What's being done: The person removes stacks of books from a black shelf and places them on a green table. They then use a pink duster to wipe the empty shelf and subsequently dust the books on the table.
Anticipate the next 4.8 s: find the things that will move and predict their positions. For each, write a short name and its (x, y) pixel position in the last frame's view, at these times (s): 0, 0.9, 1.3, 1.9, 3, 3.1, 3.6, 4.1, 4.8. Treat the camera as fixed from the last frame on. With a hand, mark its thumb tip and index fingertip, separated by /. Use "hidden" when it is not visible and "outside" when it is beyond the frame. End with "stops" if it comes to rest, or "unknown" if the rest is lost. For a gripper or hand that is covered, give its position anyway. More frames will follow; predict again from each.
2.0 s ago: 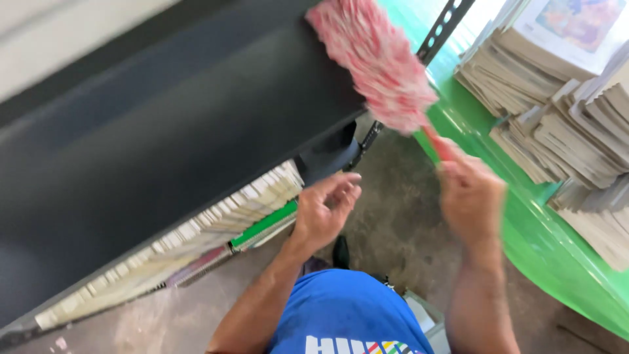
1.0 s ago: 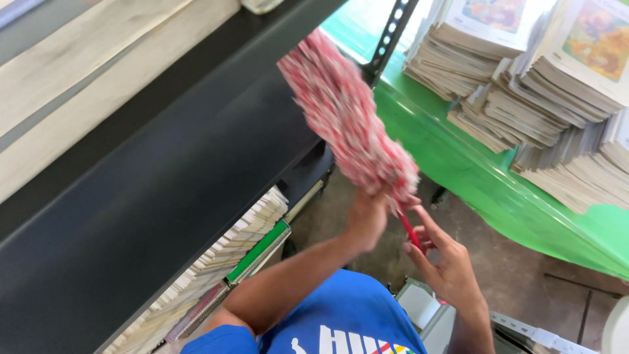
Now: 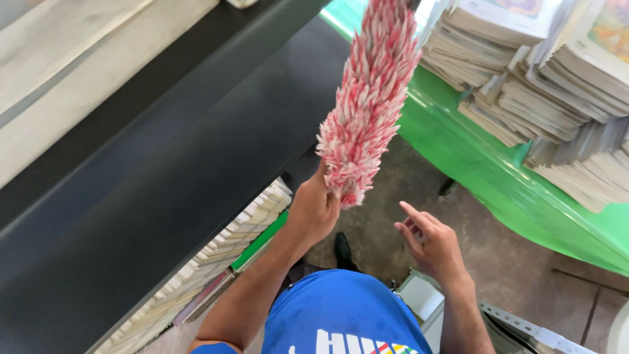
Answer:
pink fluffy duster with red handle: (362, 123) (344, 115) (340, 80) (341, 54) (296, 129) (304, 115) (295, 130) (326, 111) (253, 178)
left hand: (339, 185)/(342, 171) (325, 177)/(336, 166) (339, 109)/(354, 126) (316, 135)/(310, 112) (279, 124)/(250, 104) (276, 127)/(249, 104) (323, 126)/(312, 103) (256, 134)/(216, 113) (297, 170)/(284, 144)
right hand: (397, 229)/(401, 206) (396, 226)/(396, 205) (357, 204)/(357, 177) (383, 143)/(381, 123) (369, 201)/(360, 186) (382, 184)/(374, 169) (335, 191)/(340, 152) (347, 158)/(342, 151) (391, 210)/(372, 190)

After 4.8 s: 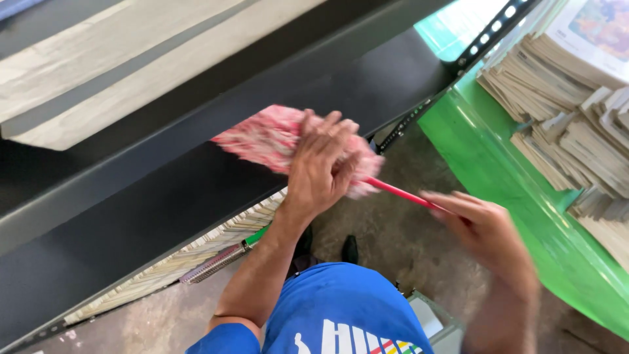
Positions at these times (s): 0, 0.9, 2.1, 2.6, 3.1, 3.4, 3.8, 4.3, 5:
pink fluffy duster with red handle: (310, 152) (269, 148) (410, 78) (292, 133) (158, 176) (188, 139) (113, 214) (98, 242) (375, 140)
left hand: (360, 156)/(353, 127) (365, 199)/(368, 186) (313, 165)/(304, 140) (321, 182)/(309, 153) (237, 228)/(228, 212) (172, 270)/(166, 256) (149, 284)/(146, 273) (164, 222)/(126, 200) (212, 220)/(201, 200)
right hand: (437, 221)/(425, 196) (359, 220)/(353, 218) (441, 176)/(431, 147) (427, 213)/(421, 205) (279, 259)/(252, 243) (267, 217)/(254, 205) (262, 254)/(242, 255) (271, 284)/(252, 273) (390, 220)/(378, 196)

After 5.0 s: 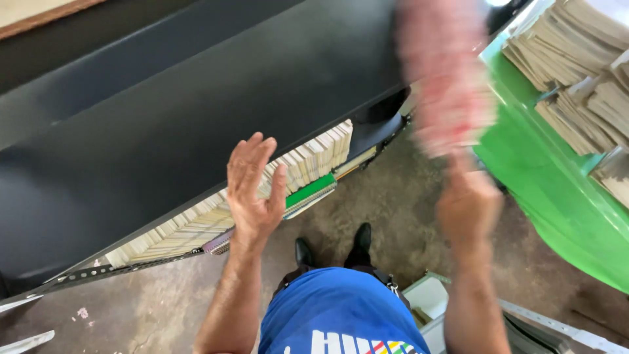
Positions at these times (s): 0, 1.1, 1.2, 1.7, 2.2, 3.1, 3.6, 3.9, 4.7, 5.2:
pink fluffy duster with red handle: (447, 88) (488, 98) (385, 111) (447, 90) (378, 50) (197, 139) (273, 123) (383, 96) (353, 133) (437, 88)
left hand: (283, 166)/(274, 144) (291, 184)/(289, 167) (299, 185)/(296, 169) (316, 182)/(317, 173) (303, 169)/(306, 163) (235, 194)/(233, 185) (177, 193)/(172, 182) (238, 173)/(227, 156) (359, 156)/(355, 127) (295, 116)/(283, 93)
right hand: (461, 174)/(447, 149) (488, 193)/(490, 176) (424, 210)/(417, 207) (480, 190)/(484, 171) (404, 101)/(411, 108) (278, 172)/(264, 165) (370, 171)/(358, 168) (418, 189)/(406, 178) (387, 215)/(403, 180) (453, 152)/(452, 129)

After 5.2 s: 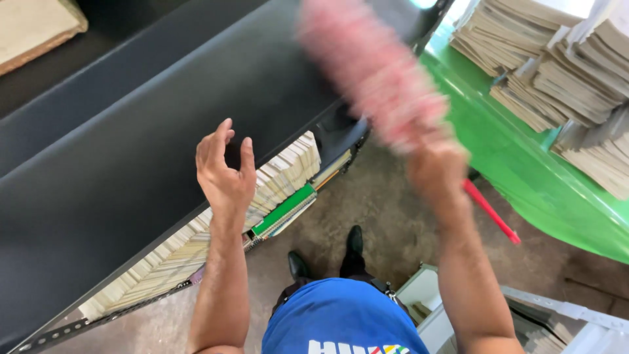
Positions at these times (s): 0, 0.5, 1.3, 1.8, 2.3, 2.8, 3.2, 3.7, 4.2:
pink fluffy duster with red handle: (388, 88) (314, 92) (250, 131) (139, 191) (125, 185) (398, 62) (256, 195) (352, 121) (419, 79)
left hand: (250, 139)/(232, 120) (243, 137)/(208, 115) (242, 212)/(241, 204) (215, 220)/(213, 211) (205, 236)/(204, 224) (207, 225)/(205, 217) (235, 204)/(236, 198) (233, 187)/(224, 181) (187, 194)/(160, 185)
right hand: (416, 147)/(410, 126) (361, 140)/(354, 133) (314, 173)/(299, 160) (219, 209)/(208, 199) (181, 206)/(175, 198) (405, 114)/(398, 104) (329, 227)/(316, 213) (363, 195)/(370, 178) (391, 125)/(399, 113)

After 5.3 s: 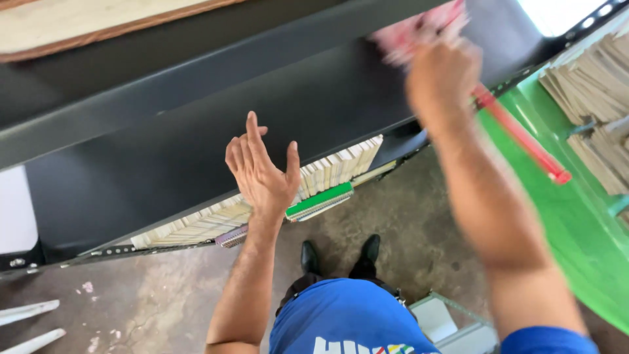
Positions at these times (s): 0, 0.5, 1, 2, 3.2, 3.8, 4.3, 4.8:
pink fluffy duster with red handle: (428, 31) (236, 172) (278, 172) outside outside outside outside outside
left hand: (295, 141)/(254, 115) (231, 219)/(215, 206) (283, 193)/(282, 185) (528, 215)/(546, 201) outside outside outside outside
right hand: (422, 53)/(424, 58) (316, 195)/(294, 179) (339, 220)/(333, 204) outside outside outside outside outside

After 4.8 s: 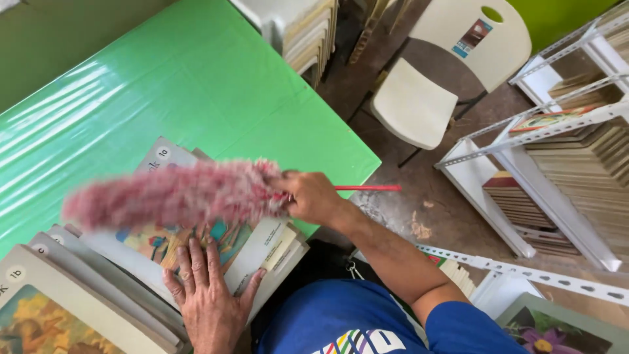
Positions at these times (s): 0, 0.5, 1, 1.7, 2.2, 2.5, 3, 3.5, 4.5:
pink fluffy duster with red handle: (211, 193) (206, 195) (235, 154) (241, 116) (314, 17) (313, 138) (298, 110) (327, 12) (311, 48)
thin white book with pink and blue cover picture (My Own Book 1a): (187, 231) (178, 254) (195, 241) (217, 207) (272, 106) (266, 123) (264, 111) (268, 105) (245, 73)
left hand: (264, 274)/(208, 245) (245, 278)/(185, 265) (241, 251)/(175, 257) (283, 234)/(261, 212) (278, 145)/(282, 143) (281, 162)/(289, 162) (276, 148)/(281, 150) (298, 133)/(298, 118) (291, 106)/(276, 82)
right hand: (281, 203)/(267, 186) (279, 208)/(260, 183) (297, 184)/(282, 160) (302, 133)/(303, 140) (360, 47)/(356, 49) (355, 115)/(344, 113) (344, 109)/(335, 102) (353, 46)/(349, 25) (340, 61)/(339, 53)

